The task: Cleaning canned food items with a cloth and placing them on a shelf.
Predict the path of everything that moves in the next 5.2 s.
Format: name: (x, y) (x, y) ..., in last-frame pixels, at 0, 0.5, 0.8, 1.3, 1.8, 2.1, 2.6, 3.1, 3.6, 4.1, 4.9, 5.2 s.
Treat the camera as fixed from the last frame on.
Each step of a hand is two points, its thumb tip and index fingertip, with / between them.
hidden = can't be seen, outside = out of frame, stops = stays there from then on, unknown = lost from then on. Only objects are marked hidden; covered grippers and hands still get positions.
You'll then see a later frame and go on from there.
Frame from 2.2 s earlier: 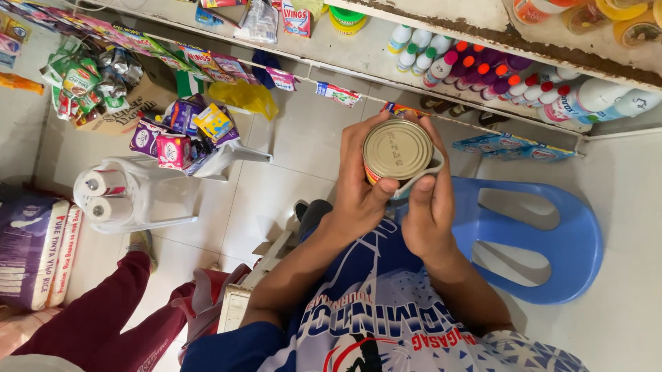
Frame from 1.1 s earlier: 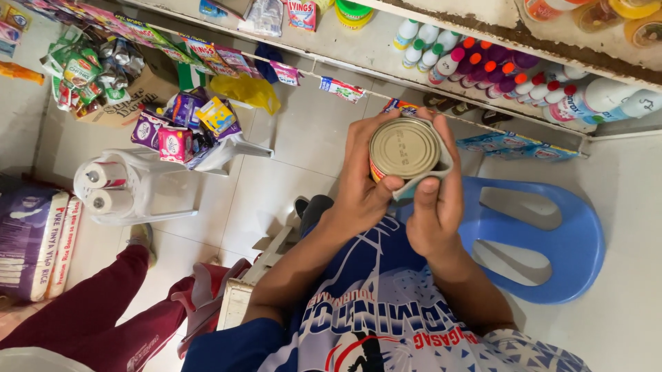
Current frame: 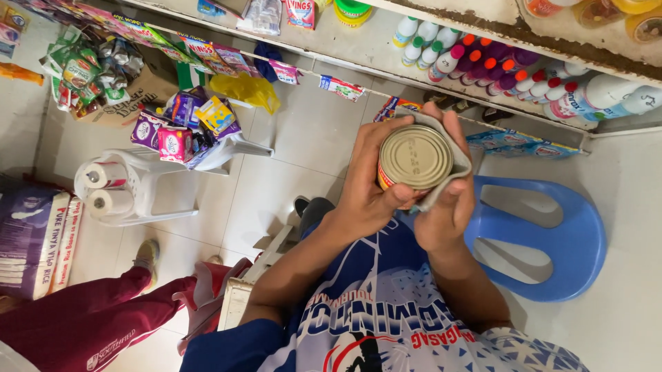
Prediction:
orange Holiday beef loaf can: (414, 159) (413, 157) (406, 154) (416, 164) (412, 163) (403, 150) (385, 141) (378, 140) (397, 148) (388, 136) (375, 132) (388, 152)
grey and teal cleaning cloth: (455, 170) (454, 168) (443, 166) (452, 174) (445, 174) (432, 174) (397, 181) (393, 178) (413, 183) (396, 181) (392, 177) (414, 187)
left hand: (414, 191)/(406, 113) (416, 193)/(410, 111) (411, 188)/(397, 107) (421, 206)/(410, 115) (411, 200)/(409, 113) (406, 185)/(398, 107) (376, 166)/(379, 109) (373, 163)/(368, 103) (392, 171)/(390, 106) (370, 151)/(367, 97) (387, 154)/(353, 94) (409, 198)/(359, 104)
right hand: (454, 181)/(453, 113) (456, 186)/(462, 115) (441, 179)/(454, 112) (458, 187)/(461, 118) (449, 190)/(457, 120) (431, 184)/(451, 118) (410, 179)/(427, 116) (396, 179)/(416, 121) (424, 176)/(435, 116) (402, 171)/(431, 120) (400, 177)/(417, 127) (421, 174)/(429, 118)

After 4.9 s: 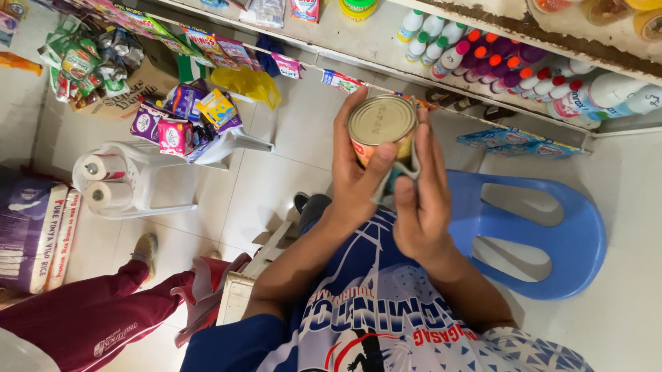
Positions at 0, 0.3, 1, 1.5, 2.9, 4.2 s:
orange Holiday beef loaf can: (383, 128) (396, 149) (388, 132) (409, 132) (405, 116) (417, 131)
grey and teal cleaning cloth: (399, 174) (421, 184) (404, 175) (423, 175) (432, 145) (464, 145)
left hand: (395, 151)/(362, 89) (416, 196)/(367, 99) (396, 165)/(372, 91) (389, 131)/(394, 104) (371, 101)/(407, 105) (399, 133)/(393, 96)
right hand: (407, 174)/(426, 124) (429, 172)/(439, 115) (418, 171)/(431, 116) (440, 179)/(475, 116) (441, 155)/(427, 134) (467, 149)/(467, 118)

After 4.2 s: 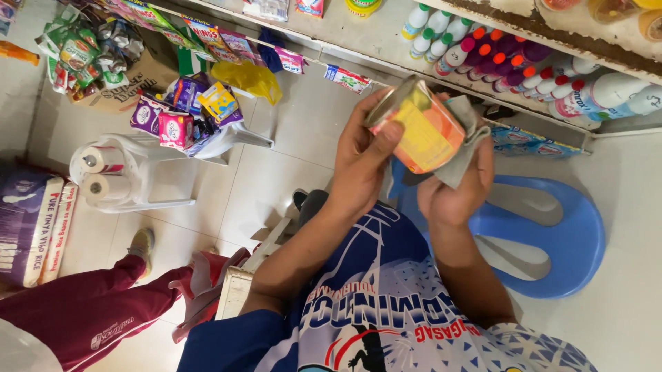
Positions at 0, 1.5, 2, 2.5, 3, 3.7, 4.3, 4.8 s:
orange Holiday beef loaf can: (417, 126) (403, 123) (398, 130) (401, 135) (401, 131) (384, 129) (426, 134) (432, 131)
grey and teal cleaning cloth: (463, 141) (425, 169) (438, 158) (459, 145) (438, 156) (409, 167) (454, 164) (472, 141)
left hand: (398, 127)/(393, 91) (427, 166)/(383, 89) (410, 170)/(383, 91) (418, 171)/(386, 92) (427, 172)/(385, 93) (396, 162)/(364, 95) (398, 154)/(403, 101) (432, 167)/(404, 103)
right hand: (466, 144)/(467, 114) (407, 177)/(449, 126) (457, 167)/(471, 121) (493, 146)/(469, 124) (440, 172)/(445, 118) (403, 182)/(422, 120) (426, 173)/(472, 111) (452, 161)/(476, 106)

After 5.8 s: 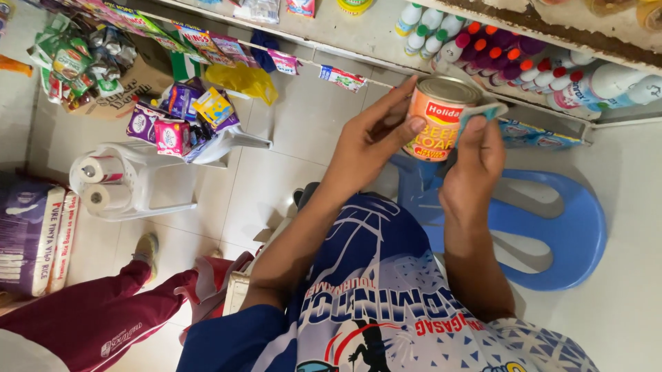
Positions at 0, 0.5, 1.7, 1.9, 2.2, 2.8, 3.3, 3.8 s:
orange Holiday beef loaf can: (438, 119) (436, 126) outside outside outside outside outside outside
grey and teal cleaning cloth: (484, 114) (482, 113) (479, 119) (468, 119) (463, 112) (457, 117) (452, 124) (449, 122)
left hand: (431, 131)/(419, 82) (438, 143)/(429, 99) outside outside outside outside outside outside
right hand: (477, 125)/(474, 95) (481, 118)/(457, 122) (491, 135)/(472, 143) (483, 131)/(465, 132) (476, 124)/(456, 131) (473, 127)/(453, 127) (467, 134)/(450, 125) (462, 134)/(452, 126)

